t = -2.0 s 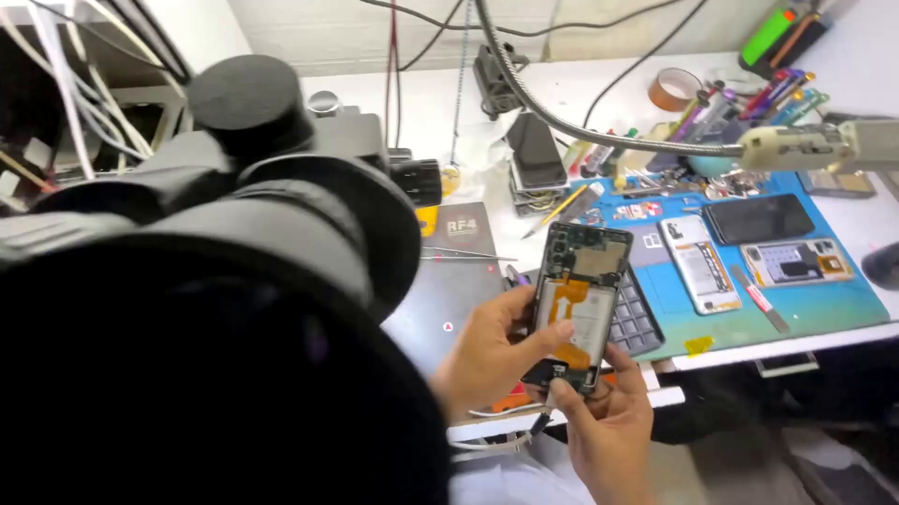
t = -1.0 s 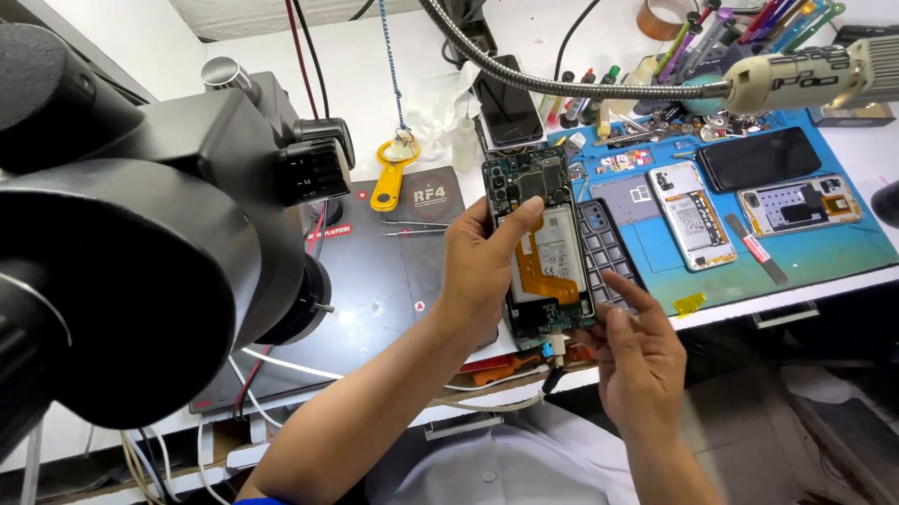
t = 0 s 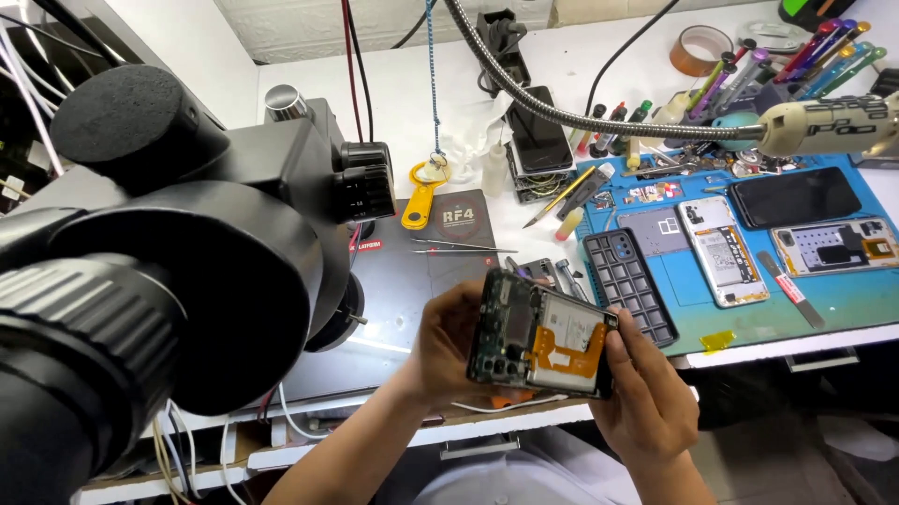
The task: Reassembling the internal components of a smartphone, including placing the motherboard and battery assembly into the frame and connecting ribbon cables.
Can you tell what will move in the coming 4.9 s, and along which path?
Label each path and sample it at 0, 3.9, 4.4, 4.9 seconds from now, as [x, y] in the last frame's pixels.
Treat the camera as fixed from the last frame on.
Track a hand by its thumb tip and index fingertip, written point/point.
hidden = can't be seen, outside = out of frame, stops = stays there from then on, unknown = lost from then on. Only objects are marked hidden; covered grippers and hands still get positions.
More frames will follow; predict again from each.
opened phone with wide orange ribbon cable: [545, 337] hidden hidden [515, 243]
left hand: [513, 403]/[504, 296] [539, 276]/[565, 201] [560, 285]/[551, 273] [536, 293]/[607, 299]

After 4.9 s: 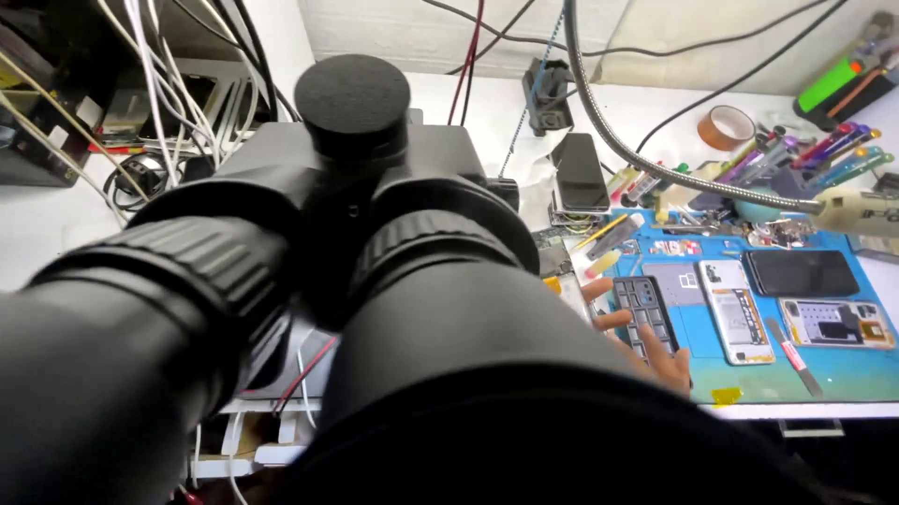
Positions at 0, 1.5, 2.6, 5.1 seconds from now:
opened phone with wide orange ribbon cable: [559, 269] [537, 295] [550, 286] [574, 309]
white charging cable with blue tip: hidden [564, 380] [580, 370] hidden
left hand: [578, 318]/[640, 334] [487, 263]/[576, 265] [580, 347]/[556, 293] [559, 375]/[550, 284]

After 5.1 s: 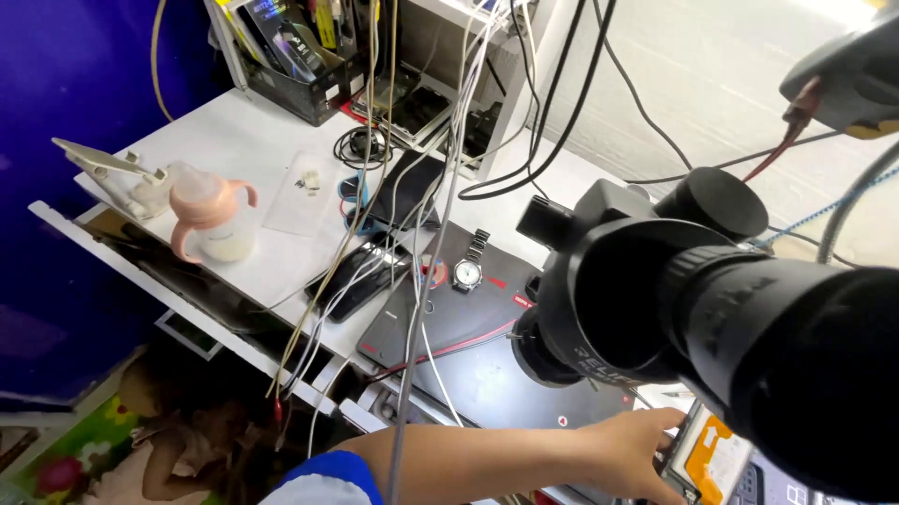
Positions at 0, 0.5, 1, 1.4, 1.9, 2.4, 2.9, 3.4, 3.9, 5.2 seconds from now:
opened phone with wide orange ribbon cable: [707, 456] [704, 443] [746, 502] outside outside outside outside outside stops
small yellowish bottle with pink base: [704, 425] [704, 425] [704, 425] [704, 425] [704, 425] [704, 425] [704, 425] [704, 425] [704, 425] [675, 365]
left hand: outside/[681, 417] [681, 495]/[687, 423] outside/[720, 483] outside outside outside outside outside outside/[744, 498] outside/[678, 481]

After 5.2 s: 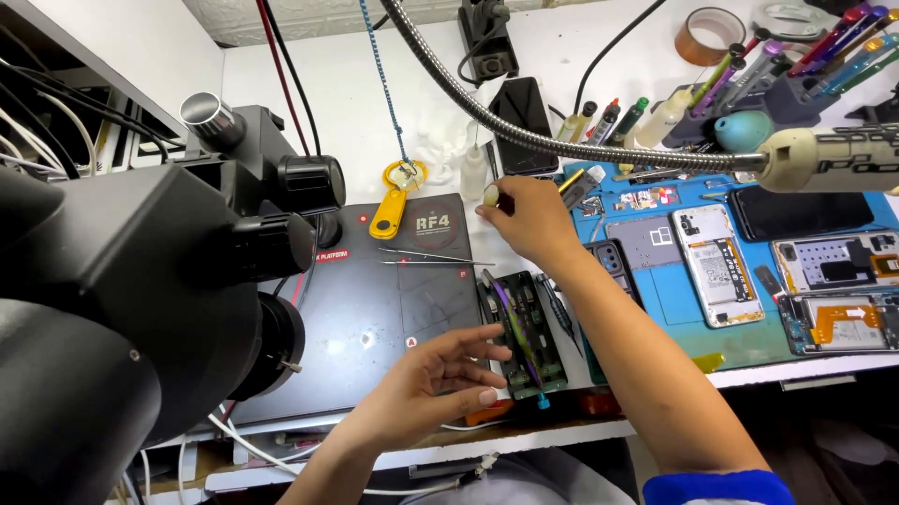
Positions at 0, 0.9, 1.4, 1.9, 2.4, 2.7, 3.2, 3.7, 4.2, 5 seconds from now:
opened phone with black ribbon cable: [718, 265] [718, 265] [723, 256] [725, 258] [560, 266] [543, 270] [560, 302] [565, 311] stops
white phone midframe: [715, 257] [715, 257] [721, 249] [724, 249] [557, 259] [633, 270] [612, 258] stops
left hand: [494, 395]/[503, 331] [568, 393]/[584, 331] [561, 380]/[575, 318] [587, 329]/[599, 283] [523, 286]/[564, 255] [512, 283]/[541, 251] [561, 321]/[562, 280] [575, 327]/[571, 293] [577, 328]/[572, 295] [579, 328]/[576, 300]
right hand: [483, 208]/[496, 215] [693, 290]/[781, 240] [694, 290]/[773, 235] [697, 292]/[765, 231] [559, 323]/[622, 239] [613, 328]/[705, 262] [621, 318]/[630, 292] [590, 303]/[599, 296] [590, 301]/[598, 297] [579, 302]/[583, 292]

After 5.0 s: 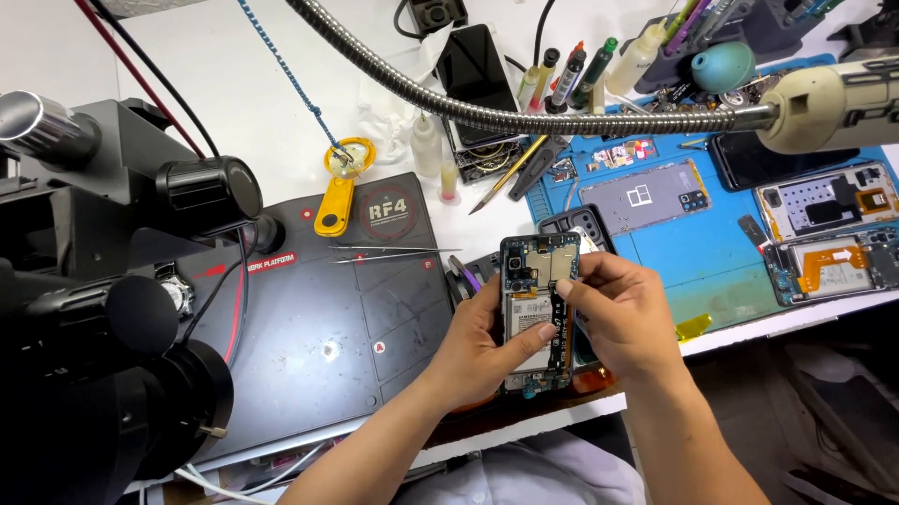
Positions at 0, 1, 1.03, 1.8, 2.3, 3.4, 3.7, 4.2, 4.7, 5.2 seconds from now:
opened phone with black ribbon cable: [538, 311] [531, 304] [527, 303] [530, 306] [535, 310] [539, 314] [541, 313] [546, 319] [520, 298] [487, 261]
white phone midframe: [587, 244] [587, 244] [587, 244] [587, 244] [587, 244] [587, 244] [587, 244] [587, 244] [587, 244] [597, 297]
left hand: [553, 321]/[547, 287] [543, 312]/[535, 277] [540, 309]/[531, 275] [507, 297]/[532, 255] [509, 297]/[540, 266] [516, 295]/[550, 277] [517, 297]/[550, 278] [509, 293]/[542, 275] [491, 286]/[513, 259] [446, 266]/[466, 244]
right hand: [552, 286]/[555, 274] [549, 274]/[545, 261] [553, 271]/[543, 257] [538, 298]/[533, 261] [523, 300]/[540, 266] [525, 298]/[548, 268] [527, 295]/[551, 269] [531, 298]/[556, 273] [584, 288]/[615, 225] [589, 351]/[650, 273]

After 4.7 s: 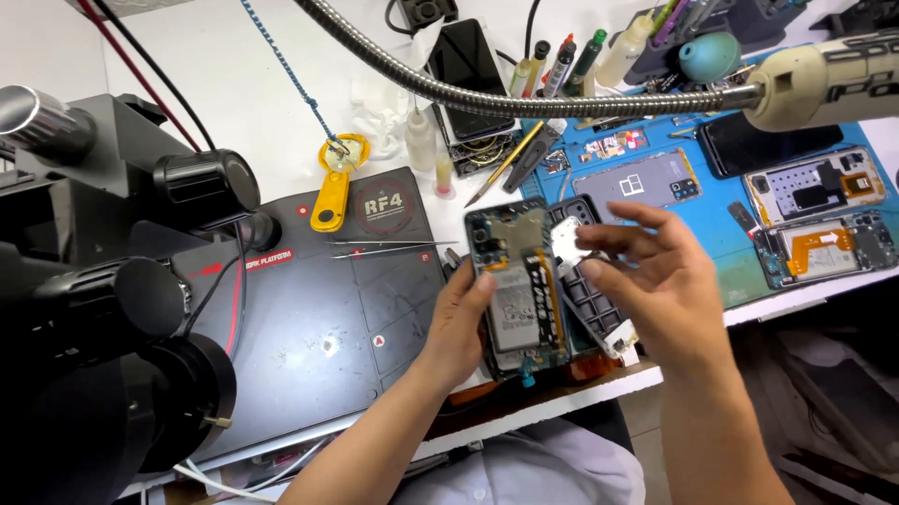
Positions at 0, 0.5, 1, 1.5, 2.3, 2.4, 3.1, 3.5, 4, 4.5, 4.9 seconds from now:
opened phone with black ribbon cable: [517, 288] [484, 253] [484, 250] [498, 259] [498, 259] [498, 261] [500, 261] [500, 261] [509, 255] stops
white phone midframe: [590, 285] [592, 284] [606, 279] [660, 240] [679, 230] [684, 229] [687, 227] [673, 226] [504, 250] stops
left hand: [488, 277]/[509, 249] [443, 258]/[462, 237] [442, 264]/[467, 235] [438, 271]/[483, 231] [445, 270]/[478, 231] [447, 270]/[481, 232] [447, 271]/[482, 236] [449, 271]/[483, 234] [465, 279]/[504, 251] [461, 274]/[498, 243] [476, 276]/[496, 240]
right hand: [580, 275]/[607, 212] [586, 339]/[643, 260] [600, 331]/[671, 256] [642, 301]/[751, 233] [733, 281]/[695, 230] [748, 272]/[682, 231] [755, 268]/[666, 234] [731, 274]/[668, 232] [509, 321]/[592, 258] [504, 321]/[582, 261] [505, 323]/[582, 259]

